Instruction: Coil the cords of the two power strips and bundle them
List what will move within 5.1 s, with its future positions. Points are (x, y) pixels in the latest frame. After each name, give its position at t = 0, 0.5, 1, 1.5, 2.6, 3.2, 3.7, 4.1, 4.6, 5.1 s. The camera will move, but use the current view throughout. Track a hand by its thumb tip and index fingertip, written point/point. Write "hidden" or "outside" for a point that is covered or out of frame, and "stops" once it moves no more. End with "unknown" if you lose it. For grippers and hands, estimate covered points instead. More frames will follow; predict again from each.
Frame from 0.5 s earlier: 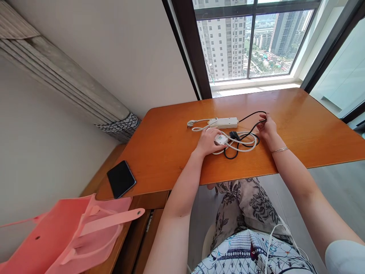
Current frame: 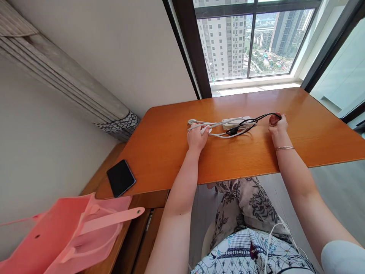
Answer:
cream power strip with black cord: (237, 123) (246, 121) (241, 120) stops
white power strip with white cord: (199, 129) (192, 128) (190, 134) (197, 135) (199, 133) (194, 130) (188, 129) (184, 129) stops
left hand: (208, 126)/(206, 129) (194, 123)/(194, 127) (204, 130)/(206, 128) (228, 149)/(226, 132) (225, 143)/(228, 141) (219, 136)/(220, 137) (210, 132)/(211, 131) (203, 130)/(205, 129) (205, 139)/(202, 129) (226, 139)/(226, 131)
right hand: (283, 114)/(278, 114) (292, 110)/(284, 110) (258, 123)/(255, 124) (256, 126)/(256, 130) (232, 142)/(231, 136) (233, 143)/(229, 138) (233, 157)/(231, 145) (235, 137)/(246, 136) (283, 100)/(273, 119) (253, 114)/(258, 125)

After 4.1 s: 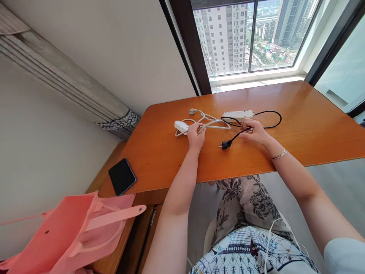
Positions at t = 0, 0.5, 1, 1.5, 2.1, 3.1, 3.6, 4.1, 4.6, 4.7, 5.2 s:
cream power strip with black cord: (238, 116) (238, 116) (238, 117) (238, 117) (238, 117) (219, 112) (204, 115) (203, 116) (270, 113) (273, 122) (243, 124)
left hand: (202, 128)/(205, 127) (205, 136)/(202, 126) (226, 136)/(226, 128) (216, 130)/(215, 129) (215, 130)/(217, 130) (201, 79)/(203, 85) (176, 90)/(180, 95) (172, 98)/(172, 100) (228, 79)/(229, 85) (234, 89)/(235, 95) (213, 113)/(217, 112)
right hand: (235, 134)/(247, 133) (285, 95)/(275, 116) (253, 111)/(259, 122) (258, 114)/(264, 125) (262, 114)/(263, 111) (245, 113)/(250, 114) (316, 89)/(316, 87) unknown

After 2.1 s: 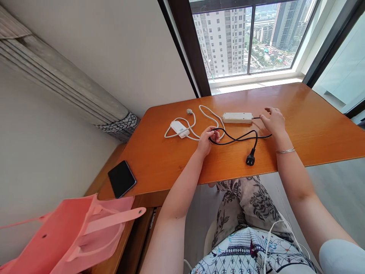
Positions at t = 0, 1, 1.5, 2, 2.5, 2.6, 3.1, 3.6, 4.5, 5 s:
cream power strip with black cord: (237, 118) (219, 113) (204, 116) (202, 117) (269, 114) (272, 123) (242, 125) (237, 125) stops
left hand: (215, 131)/(217, 131) (200, 81)/(203, 87) (175, 92)/(180, 97) (171, 100)/(171, 102) (227, 81)/(228, 87) (233, 91)/(234, 96) (212, 114)/(216, 114) (253, 147)/(259, 136) (189, 134)/(187, 133) (222, 129)/(221, 117)
right hand: (261, 115)/(262, 112) (244, 114)/(249, 115) (313, 91)/(313, 88) unknown

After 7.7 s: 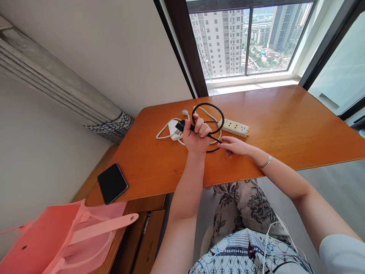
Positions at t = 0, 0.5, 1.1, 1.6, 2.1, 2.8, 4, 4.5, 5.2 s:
left hand: (185, 118)/(194, 117) (213, 119)/(216, 125) (222, 124)/(220, 124) (224, 127)/(225, 127) (228, 122)/(224, 130) (215, 115)/(215, 129) (219, 123)/(222, 126) (221, 126)/(226, 124) (228, 125)/(225, 128)
right hand: (214, 148)/(219, 147) (234, 125)/(233, 121) (228, 128)/(226, 120) (231, 125)/(226, 121) (233, 122)/(228, 119) (230, 122)/(232, 128) (234, 120)/(233, 121) (237, 119)/(237, 120) (237, 122)/(238, 120)

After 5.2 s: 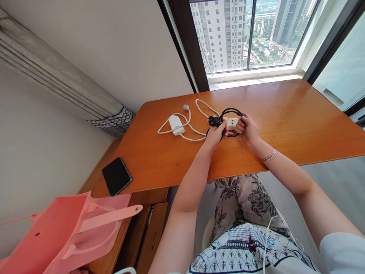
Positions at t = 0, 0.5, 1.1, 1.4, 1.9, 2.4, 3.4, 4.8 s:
left hand: (229, 120)/(227, 123) (228, 116)/(223, 128) (226, 116)/(225, 120) (226, 119)/(226, 120) (227, 120)/(226, 122) (229, 115)/(227, 124) (222, 115)/(224, 118) (221, 112)/(222, 124)
right hand: (239, 117)/(239, 115) (234, 115)/(234, 113) (232, 118)/(233, 114) (232, 117)/(236, 120) (234, 115)/(237, 119) (234, 116)/(238, 117) (236, 109)/(238, 119) (235, 110)/(235, 120)

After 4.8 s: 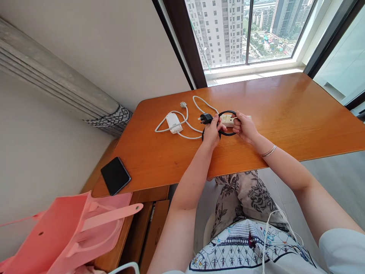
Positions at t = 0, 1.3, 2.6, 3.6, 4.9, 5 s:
cream power strip with black cord: (230, 120) (233, 121) (235, 120) (248, 101) (217, 110) (218, 110)
left hand: (219, 109)/(220, 121) (217, 108)/(217, 121) (183, 107)/(190, 119) (206, 105)/(208, 119) (230, 125)/(227, 126) (230, 123)/(225, 121)
right hand: (233, 106)/(233, 117) (228, 115)/(223, 117) (226, 129)/(227, 130) (246, 108)/(249, 108) (229, 127)/(222, 123) (230, 128)/(222, 123)

